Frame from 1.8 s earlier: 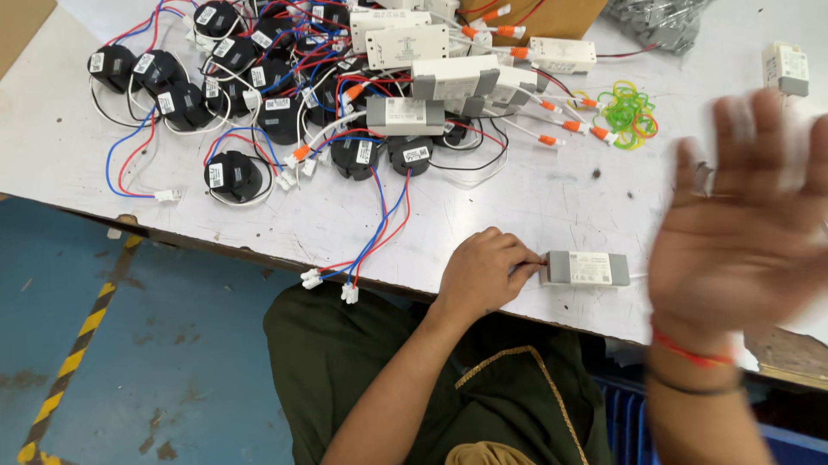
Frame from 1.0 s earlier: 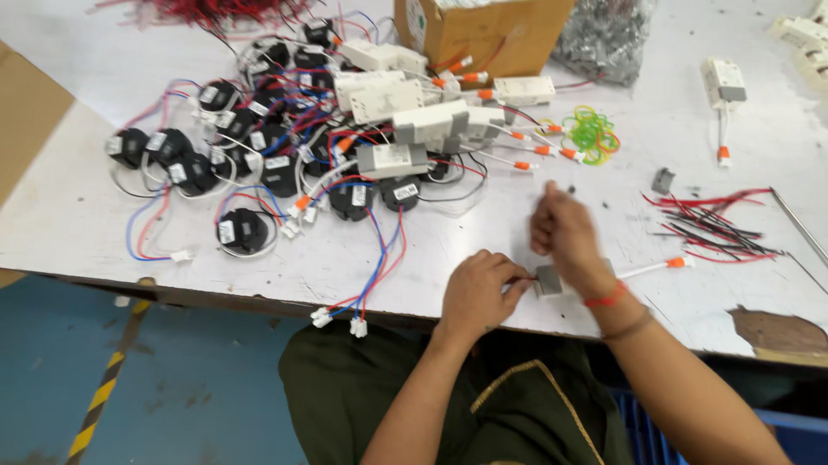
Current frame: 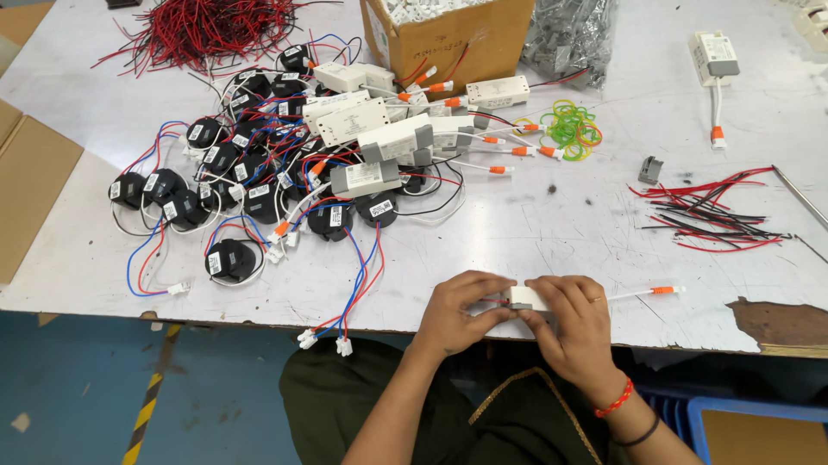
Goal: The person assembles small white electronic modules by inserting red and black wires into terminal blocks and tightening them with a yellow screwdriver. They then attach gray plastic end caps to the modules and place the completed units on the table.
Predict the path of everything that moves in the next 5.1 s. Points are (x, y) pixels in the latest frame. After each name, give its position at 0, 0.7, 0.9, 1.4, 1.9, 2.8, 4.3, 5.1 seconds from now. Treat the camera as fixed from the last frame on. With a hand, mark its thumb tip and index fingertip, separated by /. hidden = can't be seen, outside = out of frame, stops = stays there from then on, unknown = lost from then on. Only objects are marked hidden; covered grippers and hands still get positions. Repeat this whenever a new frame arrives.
white driver module with gray ends: (536, 298) (533, 291) (530, 293) (526, 309) (523, 276) (515, 263) (529, 266) (526, 258)
left hand: (511, 316)/(511, 283) (516, 309)/(511, 271) (511, 300)/(505, 268) (514, 318)/(502, 290) (504, 287)/(493, 261) (507, 275)/(487, 265) (507, 284)/(491, 261) (502, 275)/(489, 253)
right hand: (524, 309)/(531, 281) (529, 269)/(526, 263) (521, 317)/(522, 275) (516, 318)/(521, 289) (515, 292)/(508, 258) (495, 267)/(505, 255) (493, 322)/(498, 312) (475, 307)/(480, 289)

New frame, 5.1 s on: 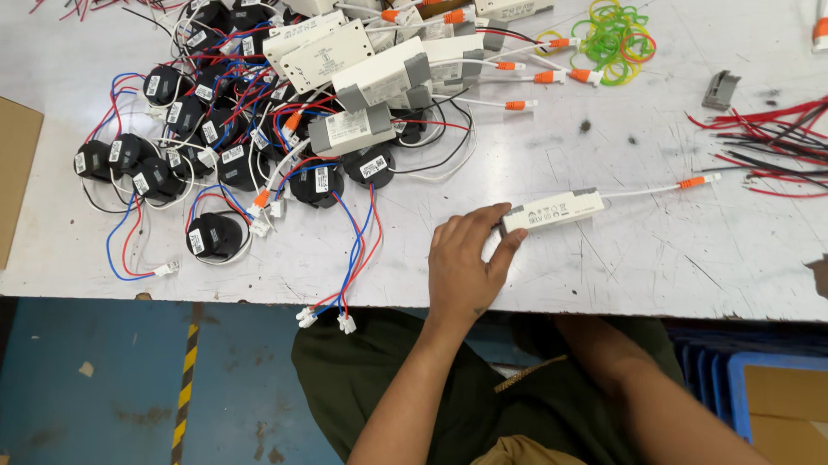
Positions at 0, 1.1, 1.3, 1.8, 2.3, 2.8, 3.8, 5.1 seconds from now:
right hand: (493, 258)/(498, 237) (463, 290)/(466, 263) (481, 265)/(484, 241) (486, 280)/(486, 262) (488, 275)/(491, 256) (481, 282)/(484, 259) (485, 267)/(490, 240) (486, 265)/(491, 231)

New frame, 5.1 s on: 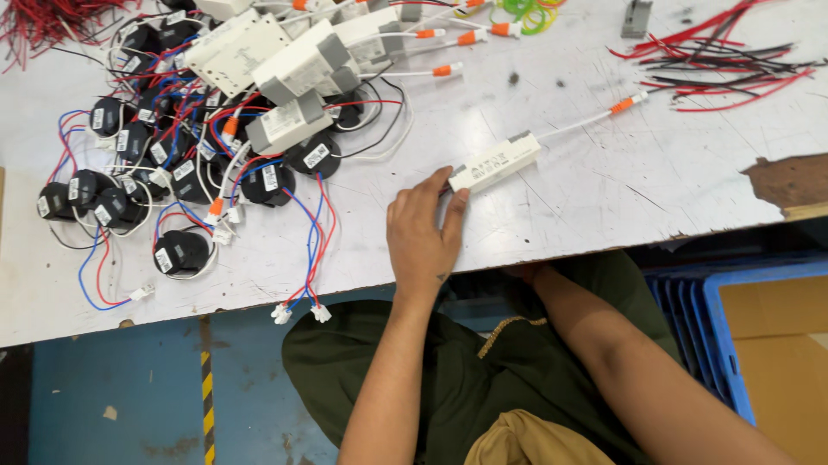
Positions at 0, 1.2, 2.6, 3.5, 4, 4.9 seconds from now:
white driver module with gray ends: (494, 163) (529, 159) (261, 8) stops
white driver module with gray ends: hidden hidden outside outside (494, 160) (485, 164)
left hand: (466, 192)/(448, 171) (498, 190)/(481, 164) (455, 158)/(451, 148) (473, 143)/(458, 133) (505, 196)/(481, 138) (486, 190)/(459, 150)
right hand: (463, 239)/(464, 205) (415, 240)/(428, 213) (440, 295)/(439, 296) outside (613, 134)/(603, 130) (613, 145)/(615, 132)

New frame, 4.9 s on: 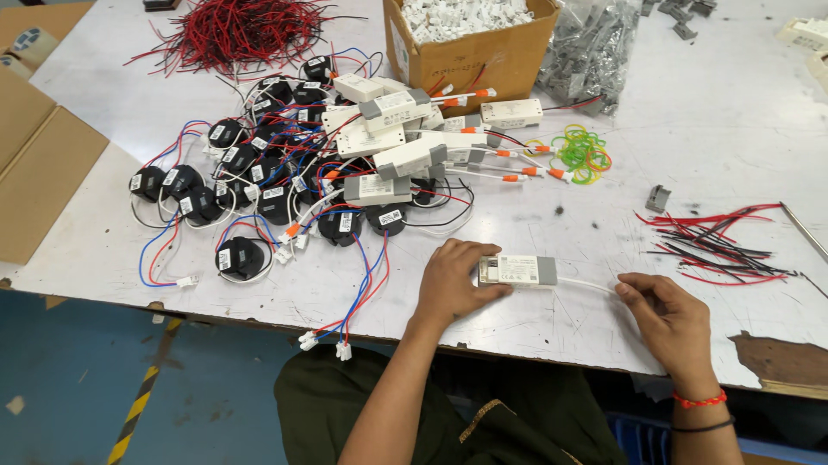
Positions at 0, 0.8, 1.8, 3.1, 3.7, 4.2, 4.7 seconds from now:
white driver module with gray ends: (517, 270) (566, 298) (562, 296) stops
short red wire: hidden hidden hidden (767, 208) (496, 247) (492, 258) (505, 255)
left hand: (510, 291)/(495, 251) (551, 324)/(540, 286) (549, 320)/(538, 282) (549, 314)/(535, 277) (496, 261)/(496, 253) (480, 268)/(490, 258) (513, 256)/(507, 253)
right hand: (623, 288)/(626, 278) (749, 259)/(748, 242) (744, 222)/(730, 210) (772, 221)/(773, 213) (639, 288)/(641, 263) unknown

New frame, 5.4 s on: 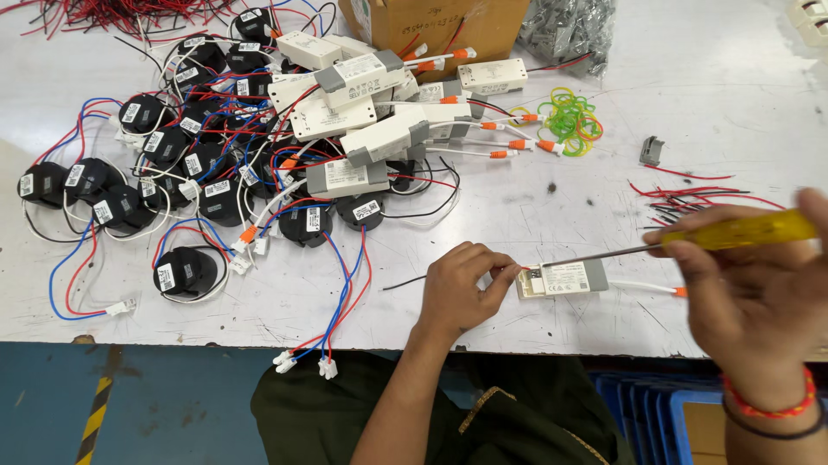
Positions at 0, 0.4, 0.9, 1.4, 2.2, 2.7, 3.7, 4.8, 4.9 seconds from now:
yellow-handled screwdriver: (686, 242) (655, 246) (627, 249) (625, 248) (648, 255) (639, 254) (633, 245) (657, 305) (703, 286)
short red wire: (507, 267) (506, 269) (506, 271) (508, 274) (483, 256) (483, 256) (483, 256) (467, 271) (473, 273)
short black wire: (419, 278) (419, 278) (419, 278) (419, 278) (439, 281) (496, 269) (511, 271) (476, 277) (480, 278)
left hand: (516, 267)/(509, 267) (518, 270)/(510, 270) (517, 273)/(509, 274) (523, 274)/(515, 276) (445, 284)/(439, 273) (500, 277)/(497, 269) (518, 281)/(512, 275) (475, 258)/(459, 267) (474, 256)/(462, 251)
right hand: (687, 248)/(779, 206) (658, 256)/(744, 208) (618, 263)/(688, 210) (619, 267)/(680, 215) (620, 258)/(695, 207) (615, 261)/(678, 212) (605, 262)/(663, 205) (548, 297)/(557, 256) (598, 273)/(606, 246)

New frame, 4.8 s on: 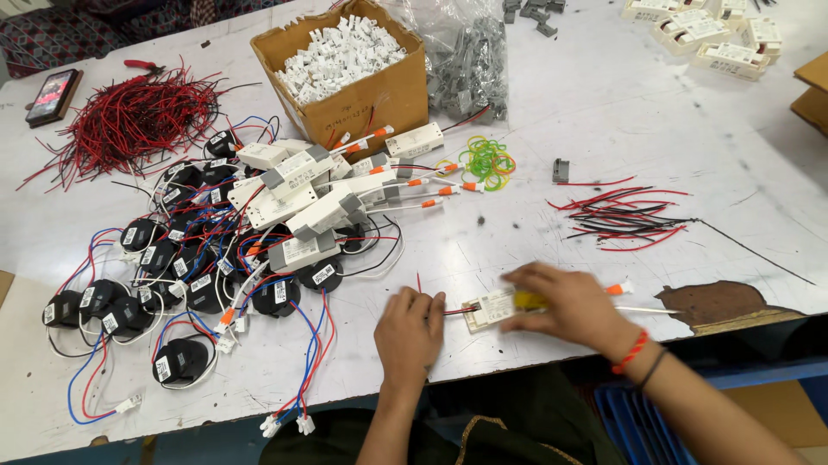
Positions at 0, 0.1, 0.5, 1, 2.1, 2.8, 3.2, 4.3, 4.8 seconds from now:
yellow-handled screwdriver: (576, 305) (608, 280) (689, 258) (664, 248) stops
gray plastic end cap: (560, 171) (560, 171) (560, 171) (563, 170) (513, 249) (480, 251) (479, 304) stops
short red wire: (437, 310) (440, 311) (448, 305) (457, 309) (471, 309) (473, 308) stops
short black wire: (442, 314) (443, 313) (452, 307) (462, 313) (474, 311) (476, 310) stops
left hand: (441, 296)/(430, 308) (438, 295)/(427, 293) (454, 309)/(452, 299) (471, 317)/(470, 310) (475, 315)/(477, 308) stops
right hand: (514, 319)/(514, 279) (552, 287)/(554, 261) (614, 254)/(628, 247) (568, 184)/(567, 153) (543, 260)/(522, 231) (514, 265)/(484, 252) (524, 325)/(502, 302) (537, 270)/(514, 206) (523, 243)/(488, 187)

